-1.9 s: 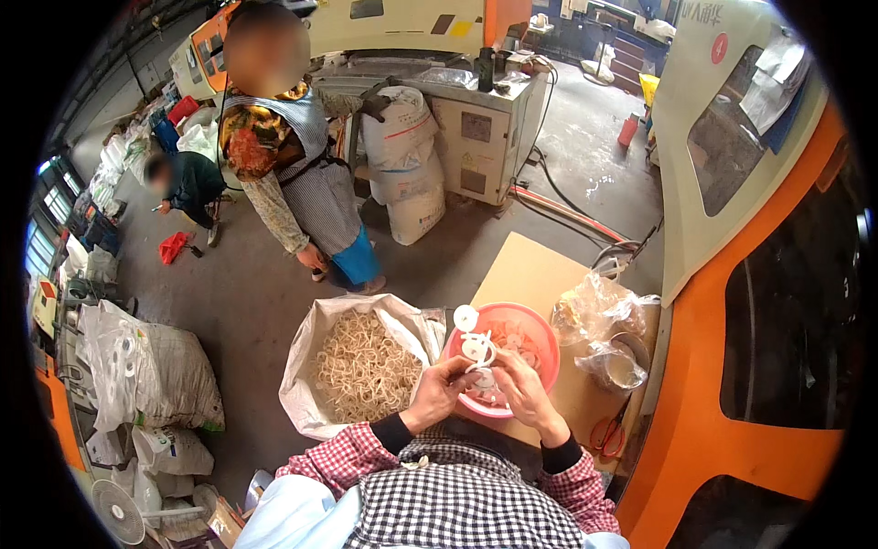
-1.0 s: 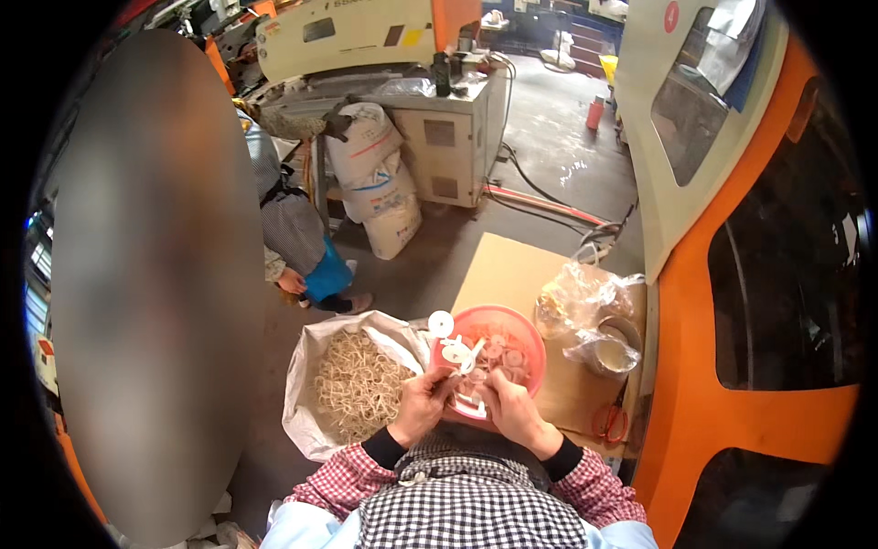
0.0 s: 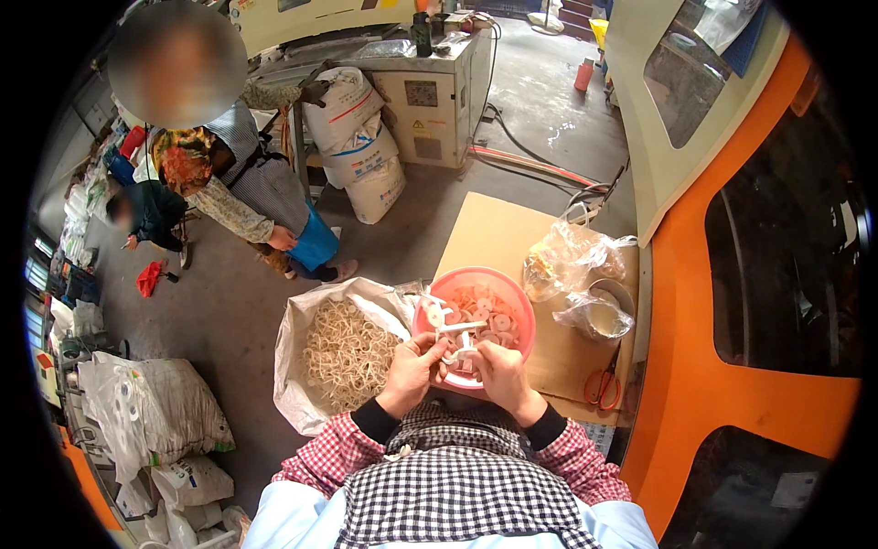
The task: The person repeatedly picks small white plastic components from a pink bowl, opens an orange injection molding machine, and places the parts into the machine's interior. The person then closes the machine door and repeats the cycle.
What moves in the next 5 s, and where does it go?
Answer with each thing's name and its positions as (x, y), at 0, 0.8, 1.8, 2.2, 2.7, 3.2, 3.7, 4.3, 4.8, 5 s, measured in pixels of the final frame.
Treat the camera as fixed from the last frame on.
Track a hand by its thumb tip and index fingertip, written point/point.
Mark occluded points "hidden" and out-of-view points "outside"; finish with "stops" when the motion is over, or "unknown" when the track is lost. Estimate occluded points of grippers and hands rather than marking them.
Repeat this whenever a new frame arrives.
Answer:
white plastic runner with molded discs: (451, 334) (428, 326) (447, 348) (449, 344) (413, 331) (428, 317) (448, 333) (444, 336) (421, 406) (386, 420)
small white plastic disc: hidden hidden hidden hidden hidden hidden hidden (464, 368) (431, 397) (443, 370)
small white plastic disc: (465, 354) (478, 322) hidden hidden hidden hidden hidden hidden hidden hidden
left hand: (443, 342)/(450, 344) (426, 350)/(428, 337) (434, 349)/(464, 363) (430, 338)/(450, 337) (422, 333)/(431, 329) (434, 324)/(445, 321) (446, 334)/(454, 343) (445, 345)/(450, 346) (411, 416)/(411, 410) (387, 413)/(386, 411)
right hand: (469, 358)/(469, 341) (481, 313)/(477, 329) (447, 345)/(444, 324) (454, 342)/(456, 327) (464, 343)/(455, 334) (474, 319)/(476, 306) (463, 358)/(463, 345) (473, 352)/(466, 350) (428, 378)/(430, 398) (446, 353)/(442, 372)

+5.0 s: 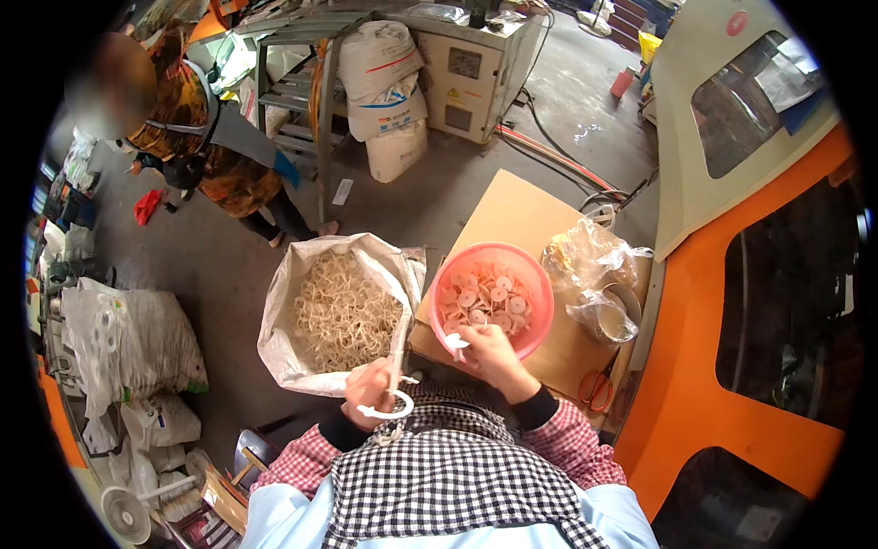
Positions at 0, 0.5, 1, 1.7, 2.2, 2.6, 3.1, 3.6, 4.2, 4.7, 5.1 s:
white plastic runner with molded discs: (392, 388) (318, 328) hidden hidden hidden hidden hidden hidden hidden hidden hidden
orange sliding machine door: (752, 439) (752, 439) (752, 439) (752, 439) (752, 439) outside (786, 468) (825, 340) (810, 288) (827, 316) (827, 316)
small white plastic disc: (456, 343) (511, 297) (498, 307) hidden hidden hidden hidden hidden hidden hidden hidden
left hand: (394, 380)/(394, 379) (328, 335)/(325, 332) (433, 326)/(438, 318) (515, 327)/(514, 316) outside outside outside (667, 529)/(659, 526) (700, 458)/(690, 455) (698, 474)/(692, 465) (707, 477)/(691, 470)
right hand: (461, 327)/(454, 345) (507, 292)/(522, 303) (506, 307)/(510, 310) unknown

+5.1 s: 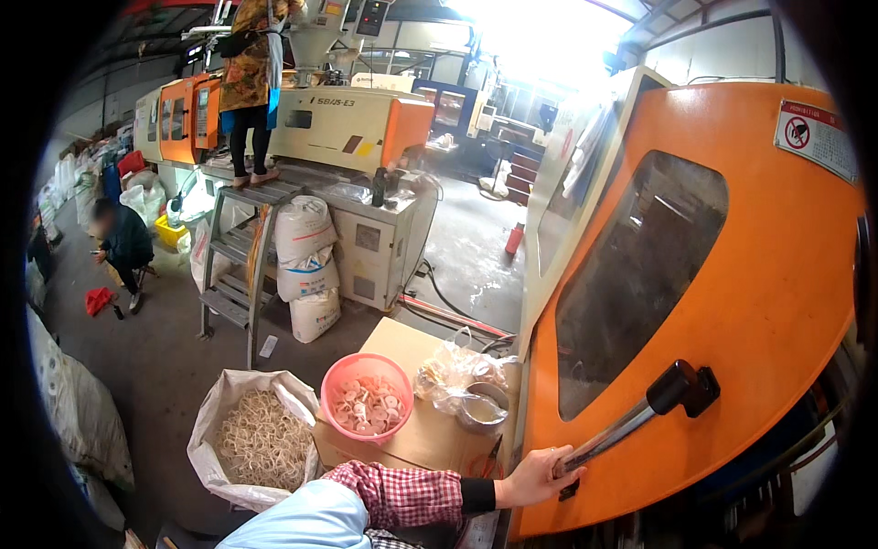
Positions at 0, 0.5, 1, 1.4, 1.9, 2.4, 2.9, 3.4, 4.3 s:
white plastic runner with molded discs: hidden hidden outside (433, 449) stops
left hand: (584, 470)/(561, 470) (584, 470)/(566, 467) (448, 413)/(457, 417) (401, 440)/(402, 443) (421, 459)/(420, 459) (452, 485)/(448, 482) (451, 501)/(449, 505) (482, 540)/(480, 536) outside
right hand: (766, 515)/(763, 517) (768, 527)/(767, 529) outside (445, 453)/(446, 453) outside outside/(515, 539) outside/(504, 542) outside/(498, 545) outside

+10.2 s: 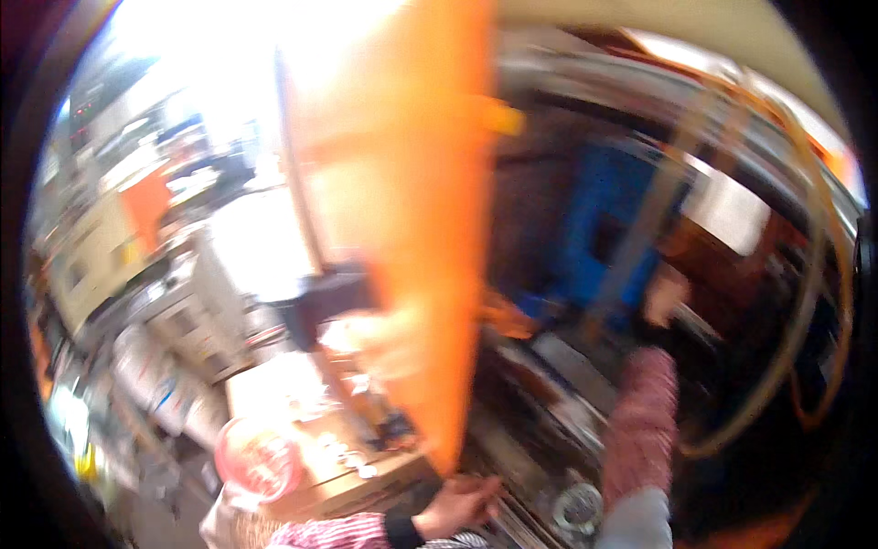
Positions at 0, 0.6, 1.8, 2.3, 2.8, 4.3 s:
left hand: (496, 481)/(503, 495) (494, 481)/(495, 501) (508, 487)/(522, 497) (474, 492)/(484, 503) (477, 487)/(486, 499) (468, 531)/(468, 542)
right hand: (663, 271)/(665, 272) (669, 273)/(673, 269) (601, 432)/(602, 421) (676, 259)/(676, 260) (670, 241)/(671, 240) (579, 496)/(592, 480)

